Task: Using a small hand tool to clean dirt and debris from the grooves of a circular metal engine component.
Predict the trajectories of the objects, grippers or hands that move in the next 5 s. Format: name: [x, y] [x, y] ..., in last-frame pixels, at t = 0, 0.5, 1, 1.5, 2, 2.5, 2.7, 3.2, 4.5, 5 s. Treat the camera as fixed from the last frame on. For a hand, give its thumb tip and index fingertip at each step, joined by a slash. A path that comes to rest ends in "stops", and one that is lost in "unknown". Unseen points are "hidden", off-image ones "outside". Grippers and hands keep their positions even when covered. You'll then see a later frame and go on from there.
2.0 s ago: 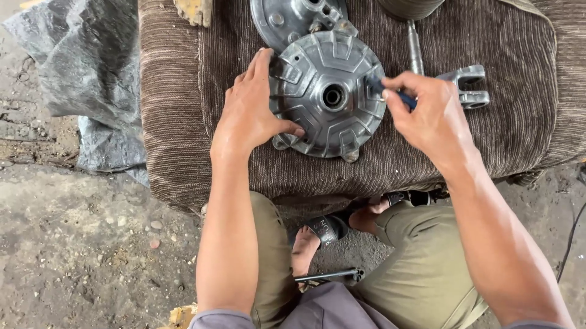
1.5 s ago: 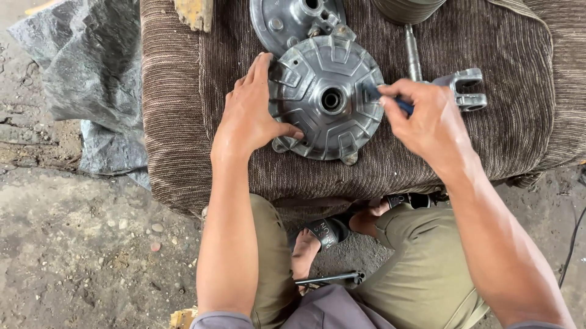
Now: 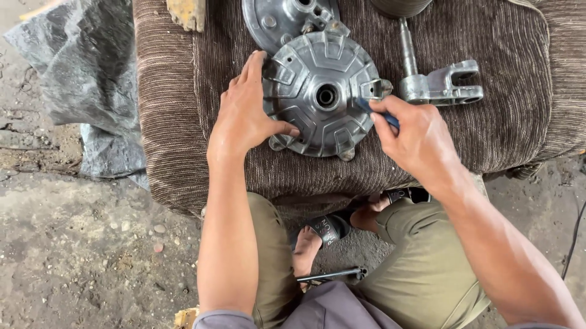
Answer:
small blue brush: [388, 118] [393, 117] [404, 109] [398, 105] [398, 108] [393, 104] [390, 101] [391, 120] [408, 120] [401, 118]
right hand: [375, 116]/[372, 107] [379, 115]/[376, 106] [392, 104]/[390, 99] [384, 103]/[382, 96] [383, 107]/[380, 100] [375, 102]/[371, 93] [375, 97]/[371, 89] [377, 119]/[373, 113] [390, 122]/[389, 116] [383, 121]/[381, 112]

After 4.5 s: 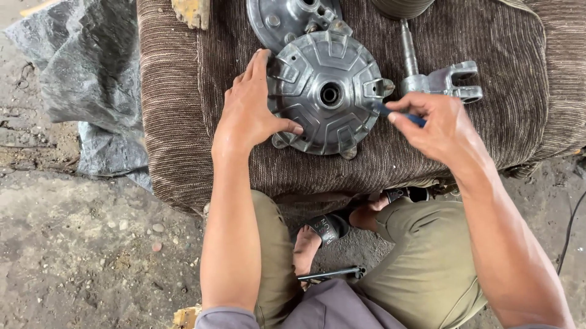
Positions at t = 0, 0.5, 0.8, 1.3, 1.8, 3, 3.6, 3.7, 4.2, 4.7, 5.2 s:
small blue brush: [410, 118] [403, 116] [396, 122] [376, 135] [382, 122] [384, 133] [381, 139] [363, 150] [369, 140] [380, 131] [365, 146]
right hand: [392, 119]/[391, 113] [385, 119]/[383, 110] [378, 120]/[377, 115] [356, 138]/[351, 130] [368, 122]/[363, 114] [367, 129]/[365, 121] [365, 136]/[362, 129] [348, 149]/[343, 140] [354, 138]/[351, 129] [365, 129]/[361, 122] [349, 145]/[341, 136]

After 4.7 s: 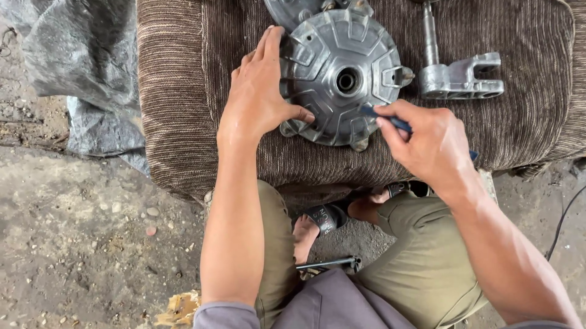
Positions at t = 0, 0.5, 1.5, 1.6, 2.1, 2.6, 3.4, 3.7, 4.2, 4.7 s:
small blue brush: [398, 123] [381, 139] [387, 129] [405, 119] [382, 138] [401, 118] [376, 136] [369, 140] [383, 135] [390, 121]
right hand: [382, 120]/[378, 113] [364, 137]/[356, 127] [369, 129]/[364, 116] [388, 116]/[385, 108] [364, 139]/[360, 130] [386, 115]/[384, 106] [358, 135]/[352, 125] [356, 136]/[347, 128] [363, 138]/[357, 137] [377, 116]/[369, 119]

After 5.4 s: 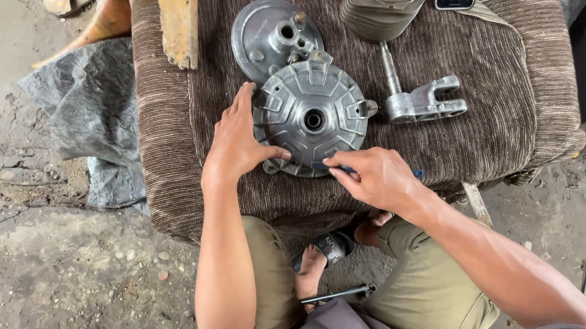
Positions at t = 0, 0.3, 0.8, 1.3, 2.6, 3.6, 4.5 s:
small blue brush: [347, 169] [349, 166] [353, 159] [366, 139] [370, 132] [370, 142] [369, 145]
right hand: [334, 171]/[331, 167] [336, 167]/[332, 164] [339, 151]/[334, 153] [350, 139]/[346, 130] [353, 136]/[351, 128] [354, 144]/[351, 135] [353, 148]/[349, 138]

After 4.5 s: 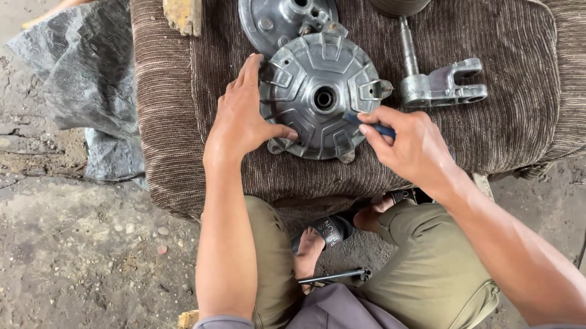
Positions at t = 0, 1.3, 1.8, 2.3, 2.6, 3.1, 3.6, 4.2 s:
small blue brush: [381, 129] [377, 93] [379, 104] [384, 120] [375, 95] [373, 81] [373, 86] [375, 97]
right hand: [363, 131]/[360, 121] [362, 90]/[359, 86] [363, 103]/[360, 100] [368, 121]/[365, 112] [358, 92]/[356, 90] [355, 77]/[355, 74] [359, 80]/[356, 75] [359, 93]/[357, 90]

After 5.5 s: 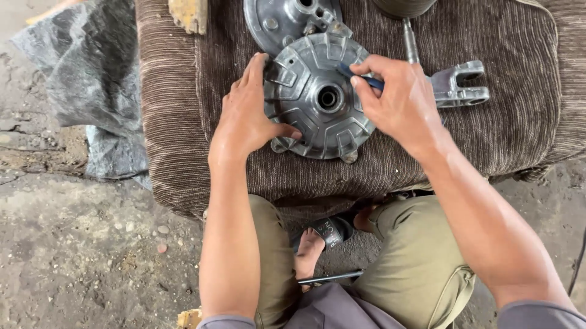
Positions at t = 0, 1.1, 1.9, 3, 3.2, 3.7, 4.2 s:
small blue brush: [371, 82] [388, 78] [382, 80] [378, 93] [380, 103] [378, 84] [376, 79]
right hand: [354, 80]/[353, 74] [374, 84]/[368, 79] [361, 87]/[357, 81] [362, 92]/[359, 82] [364, 101]/[361, 90] [363, 83]/[361, 75] [363, 77]/[362, 70]

